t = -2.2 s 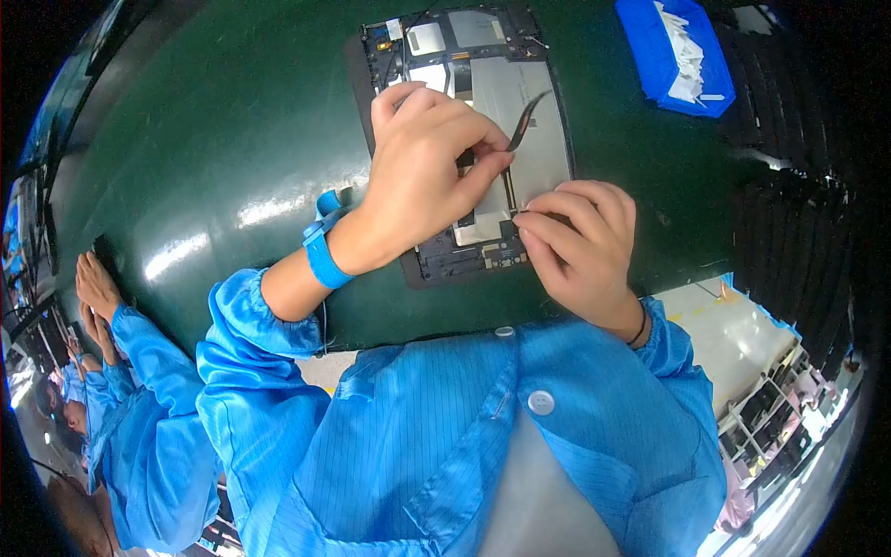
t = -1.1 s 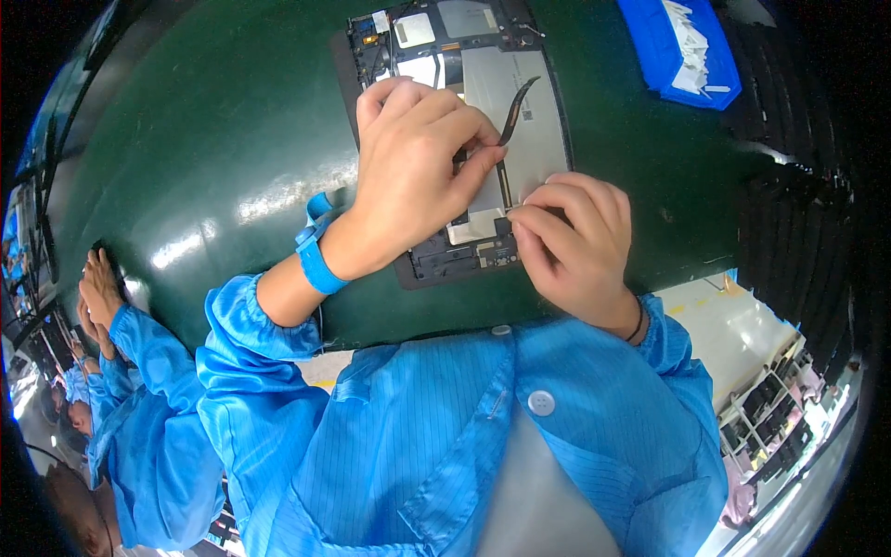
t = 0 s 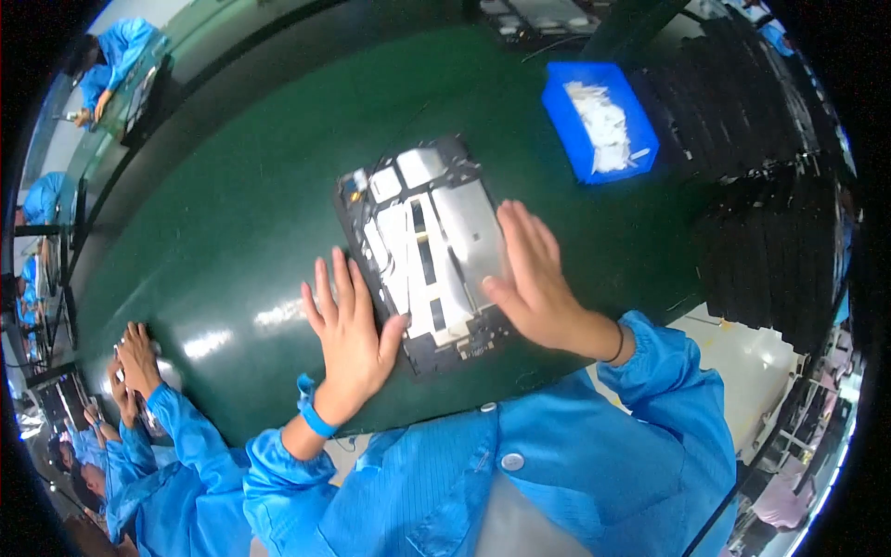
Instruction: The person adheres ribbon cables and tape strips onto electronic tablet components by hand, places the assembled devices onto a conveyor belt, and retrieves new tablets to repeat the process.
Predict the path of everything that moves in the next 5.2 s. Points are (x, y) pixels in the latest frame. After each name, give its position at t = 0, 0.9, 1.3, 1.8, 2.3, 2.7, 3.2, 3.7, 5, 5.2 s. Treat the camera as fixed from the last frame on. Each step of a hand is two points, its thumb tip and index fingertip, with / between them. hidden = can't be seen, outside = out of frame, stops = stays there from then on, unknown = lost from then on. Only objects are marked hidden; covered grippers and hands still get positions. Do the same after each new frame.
open black tablet assembly with ribbon cables: (425, 255) (257, 92) stops
open black tablet assembly with ribbon cables: (543, 14) (543, 14) (531, 14) (467, 6) (431, 304) (442, 315) (440, 277) (451, 281) (455, 274) (447, 276)
peeled adhesive backing strip: hidden hidden hidden hidden hidden hidden (475, 364) (609, 144) hidden hidden
left hand: (397, 310)/(352, 259) (362, 44)/(343, 52) (452, 29)/(430, 40) (354, 24)/(353, 25) (361, 181)/(378, 144) (392, 183)/(380, 196) (441, 358)/(455, 351) (457, 311)/(458, 298) (447, 274)/(431, 223) (442, 294)/(442, 259)
right hand: (489, 281)/(505, 211) (458, 279)/(441, 238) (460, 270)/(445, 239) (470, 284)/(454, 273) (666, 237)/(652, 211) (532, 233)/(516, 226) (481, 321)/(469, 313) (631, 153)/(634, 140) (522, 391)/(478, 337) (515, 344)/(483, 296)

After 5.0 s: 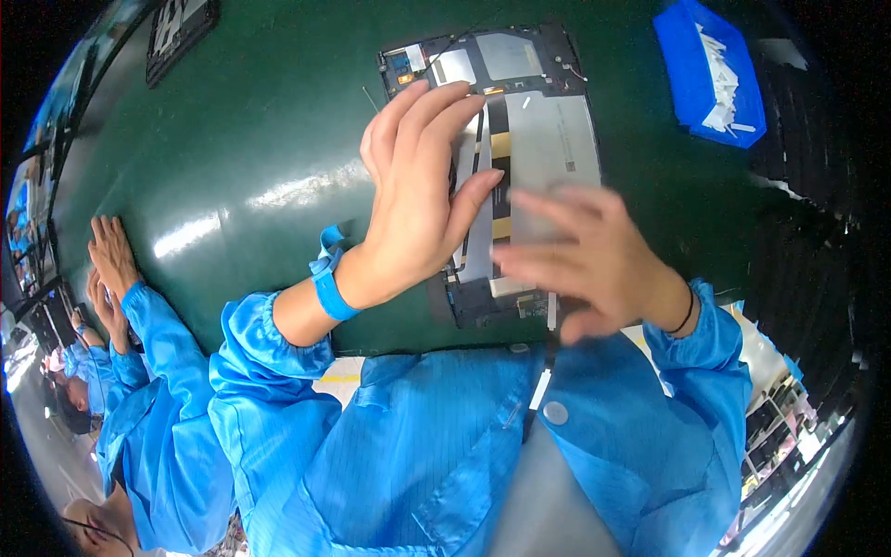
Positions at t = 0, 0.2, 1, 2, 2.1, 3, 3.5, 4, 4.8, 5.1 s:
open black tablet assembly with ribbon cables: (494, 175) (495, 186) (516, 186) (531, 206) (529, 207) (517, 222) (527, 233) (535, 216) (544, 198) (535, 194)
left hand: (484, 173)/(482, 101) (475, 197)/(491, 150) (524, 290)/(546, 286) (537, 195)/(549, 194) (537, 195)/(548, 194) (533, 207)/(533, 203) (529, 204)/(532, 200) (538, 201)/(542, 198) (549, 191)/(557, 185) (528, 201)/(539, 157)
right hand: (556, 346)/(509, 262) (560, 284)/(528, 212) (571, 274)/(566, 259) (572, 293)/(572, 277) (572, 292)/(571, 277) (565, 298)/(567, 282) unknown

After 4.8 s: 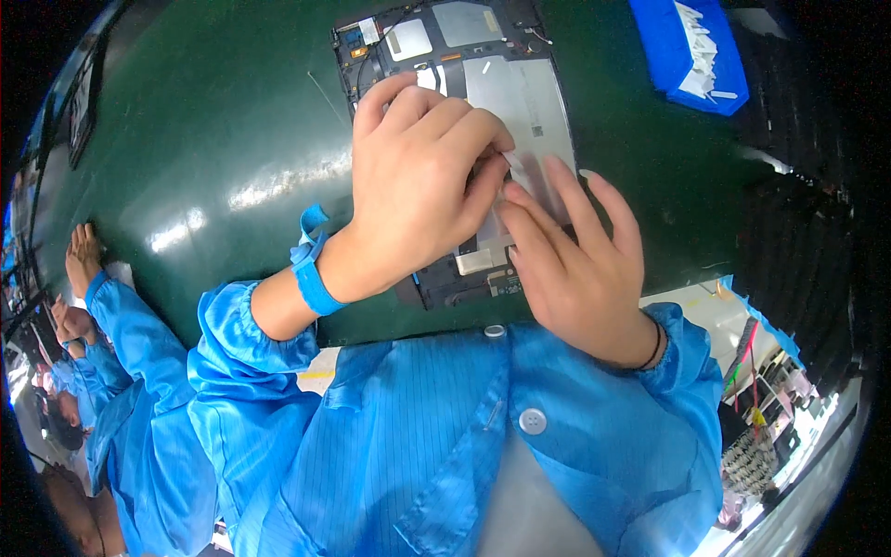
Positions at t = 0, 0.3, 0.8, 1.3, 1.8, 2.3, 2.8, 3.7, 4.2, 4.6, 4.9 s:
open black tablet assembly with ribbon cables: (459, 153) (439, 147) (784, 404) (744, 284) hidden hidden hidden hidden hidden hidden hidden
left hand: (488, 155)/(494, 147) (468, 168)/(474, 120) (395, 143)/(374, 84) (369, 240)/(322, 171) (216, 53)/(214, 21) outside outside outside outside stops
right hand: (533, 251)/(519, 209) (496, 266)/(502, 210) (444, 261)/(450, 210) (454, 161)/(500, 76) (451, 90)/(461, 19) (430, 174)/(404, 142) (433, 181)/(406, 154) (466, 183)/(450, 172) (455, 183)/(438, 172) stops

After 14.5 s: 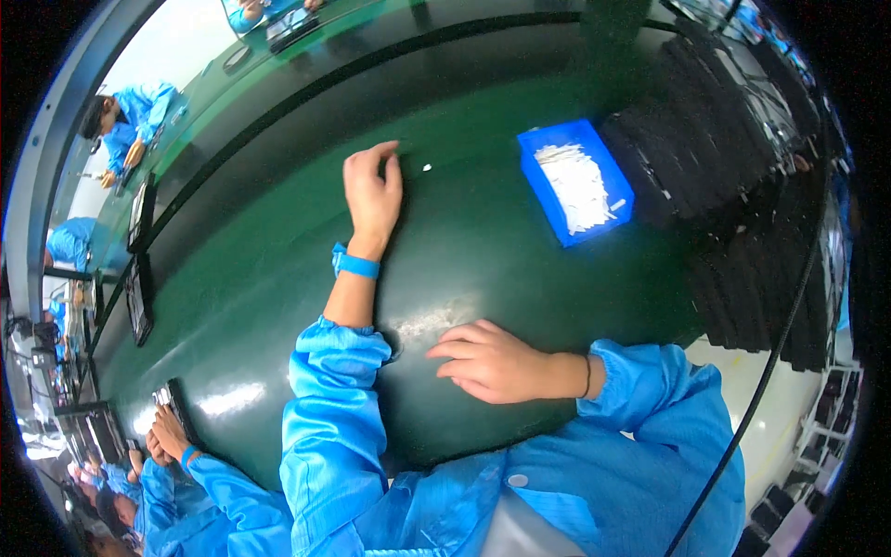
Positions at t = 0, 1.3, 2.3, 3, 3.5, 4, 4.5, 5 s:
small white paper scrap: (426, 167) (373, 159) hidden hidden hidden hidden hidden hidden
left hand: (395, 158)/(394, 145) (368, 157)/(370, 158) (532, 188)/(567, 155) (602, 220)/(603, 188) (577, 219)/(590, 186) (572, 170)/(568, 167) (570, 176)/(568, 172) (581, 197)/(569, 192)
right hand: (460, 382)/(449, 375) (460, 384)/(443, 378) (422, 396)/(415, 390) (435, 407)/(437, 399) (428, 417)/(429, 409) (404, 411)/(402, 395) (404, 420)/(404, 410) (431, 439)/(431, 430)

